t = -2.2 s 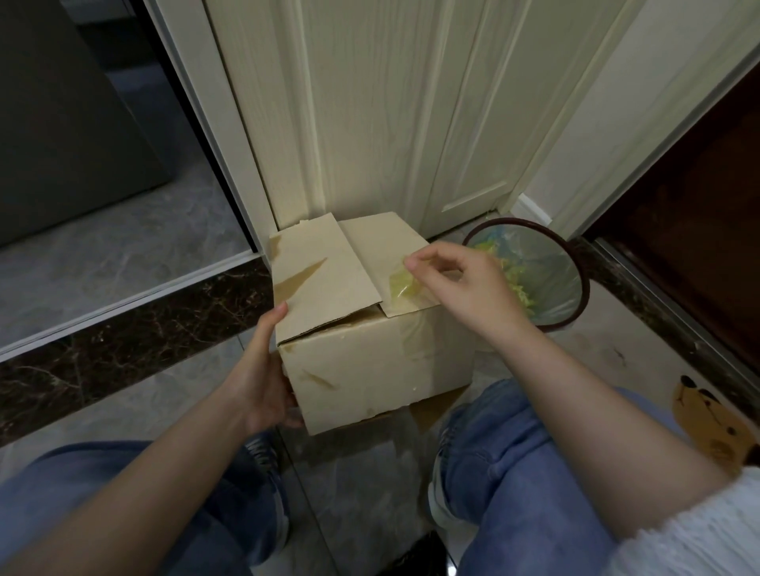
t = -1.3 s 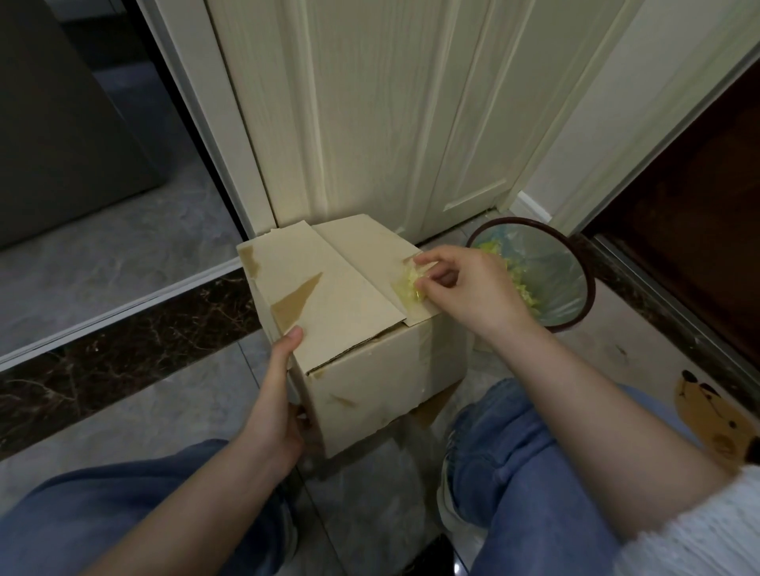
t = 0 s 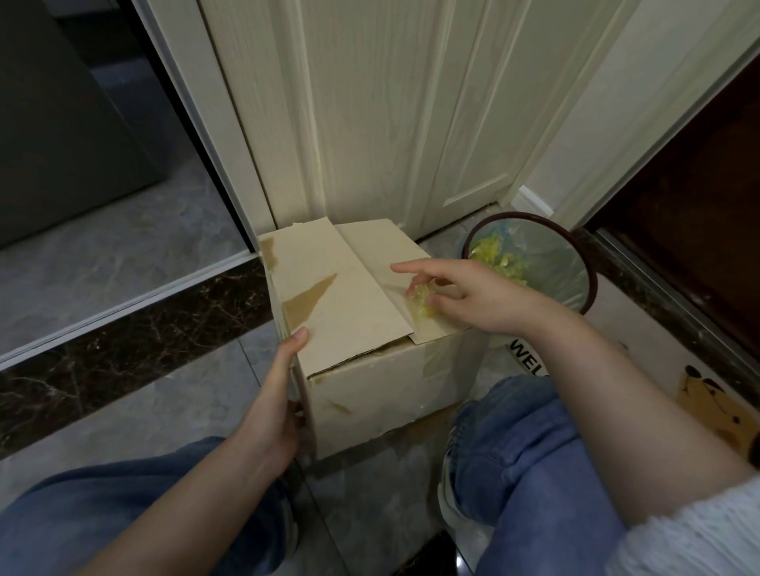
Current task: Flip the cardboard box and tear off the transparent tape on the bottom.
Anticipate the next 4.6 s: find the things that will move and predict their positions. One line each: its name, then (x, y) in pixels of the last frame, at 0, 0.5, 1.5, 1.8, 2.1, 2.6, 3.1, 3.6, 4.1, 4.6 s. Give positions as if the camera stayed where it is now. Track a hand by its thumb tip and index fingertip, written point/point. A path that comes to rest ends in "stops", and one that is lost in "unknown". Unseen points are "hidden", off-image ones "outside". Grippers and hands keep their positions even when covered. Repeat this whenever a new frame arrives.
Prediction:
crumpled piece of yellowish transparent tape: (422, 300) (418, 296) (409, 285) (411, 291) (415, 282) (414, 289) (412, 299) (414, 299) (411, 296) (405, 288)
left hand: (307, 332)/(318, 335) (303, 326)/(315, 342) (294, 325)/(317, 347) (307, 321)/(313, 343) (305, 322)/(316, 342) (309, 320)/(315, 340) (312, 319)/(314, 339) (314, 315)/(313, 338) (314, 316)/(313, 338) (303, 325)/(318, 350)
right hand: (430, 299)/(391, 268) (426, 297)/(418, 286) (407, 269)/(407, 269) (412, 277)/(416, 268) (418, 254)/(412, 246) (412, 274)/(402, 264) (408, 290)/(404, 265) (417, 289)/(402, 275) (411, 306)/(400, 286) (405, 279)/(392, 276)

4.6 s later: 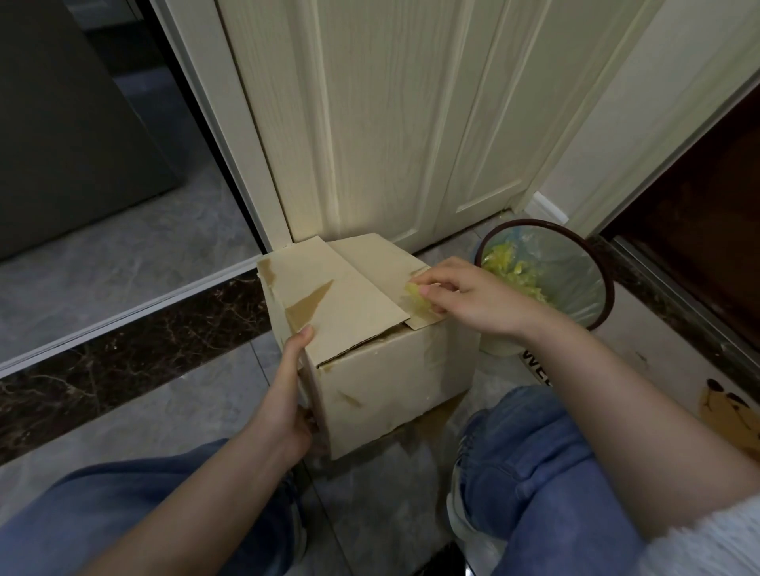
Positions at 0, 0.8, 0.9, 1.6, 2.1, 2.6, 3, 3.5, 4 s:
crumpled piece of yellowish transparent tape: (418, 296) (417, 297) (417, 294) (402, 278) (410, 280) (414, 293) (415, 297) (415, 299) (413, 288)
left hand: (316, 332)/(329, 357) (309, 329)/(325, 356) (305, 327)/(323, 356) (294, 319)/(331, 349) (302, 320)/(326, 352) (308, 327)/(327, 360) (301, 327)/(323, 361) (306, 326)/(324, 358) (298, 319)/(330, 356)
right hand: (418, 288)/(405, 283) (422, 299)/(407, 269) (417, 296)/(409, 281) (406, 283)/(405, 274) (424, 264)/(422, 246) (423, 276)/(411, 269) (425, 289)/(408, 269) (423, 304)/(409, 282) (418, 297)/(421, 280)

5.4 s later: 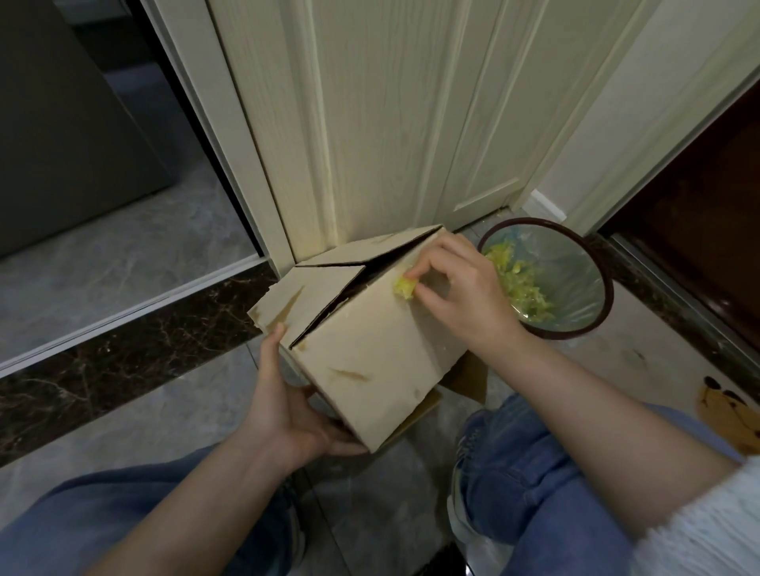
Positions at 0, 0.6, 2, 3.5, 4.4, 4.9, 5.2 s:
cardboard box: (366, 335) (363, 337) (364, 337) (367, 332) (365, 332) (368, 353) (344, 381)
crumpled piece of yellowish transparent tape: (405, 287) (403, 286) (413, 280) (421, 263) (435, 262) (459, 264) (471, 273)
left hand: (286, 318)/(343, 350) (284, 320)/(341, 351) (284, 322)/(341, 353) (282, 323)/(346, 355) (278, 325)/(343, 357) (291, 344)/(343, 372) (319, 381)/(357, 409)
right hand: (413, 281)/(415, 278) (409, 281)/(406, 271) (413, 285)/(425, 263) (423, 269)/(434, 261) (453, 256)/(433, 255) (462, 257)/(457, 257) (480, 271)/(493, 250)

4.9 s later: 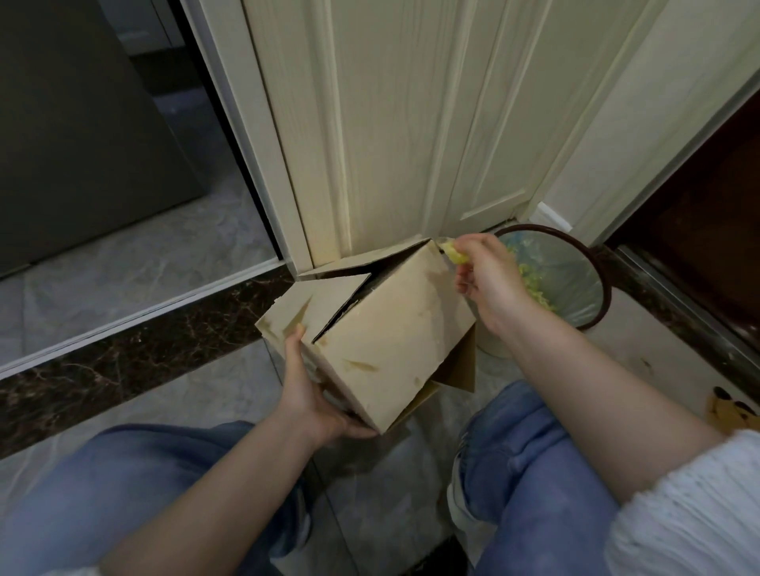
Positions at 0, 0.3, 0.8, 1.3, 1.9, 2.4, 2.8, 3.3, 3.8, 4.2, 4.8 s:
cardboard box: (373, 333) (351, 358) (355, 346) (361, 325) (363, 321) (363, 323) (368, 323) stops
crumpled piece of yellowish transparent tape: (455, 253) (468, 263) (435, 278) (431, 277) (433, 280) (430, 275) (480, 232) (536, 260) (512, 273) (517, 267) hidden
left hand: (305, 317)/(351, 352) (329, 353)/(362, 387) (363, 356)/(361, 397) (405, 365)/(406, 372) (351, 355)/(338, 328) (336, 371)/(317, 322) (338, 371)/(321, 322) (343, 369)/(326, 322) stops
right hand: (458, 247)/(453, 247) (475, 261)/(488, 244) (428, 280)/(440, 274) (428, 287)/(438, 280) (430, 281)/(438, 280) (430, 275)/(432, 274) (487, 233)/(497, 236) (549, 257)/(542, 270) (515, 281)/(527, 276) (530, 288)/(520, 278) (515, 256)/(515, 258)

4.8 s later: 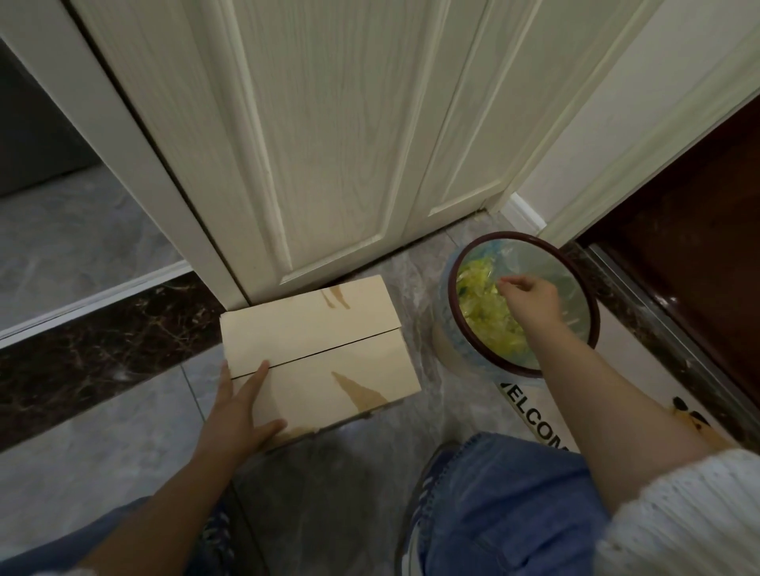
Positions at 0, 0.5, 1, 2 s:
cardboard box: (319, 359) (315, 360) (313, 370) (309, 385)
left hand: (283, 422)/(260, 358) (282, 419)/(257, 358) (278, 435)/(252, 375) (259, 445)/(242, 391)
right hand: (498, 280)/(497, 281) (372, 371)/(386, 316) (393, 377)/(397, 352) (383, 385)/(383, 368)

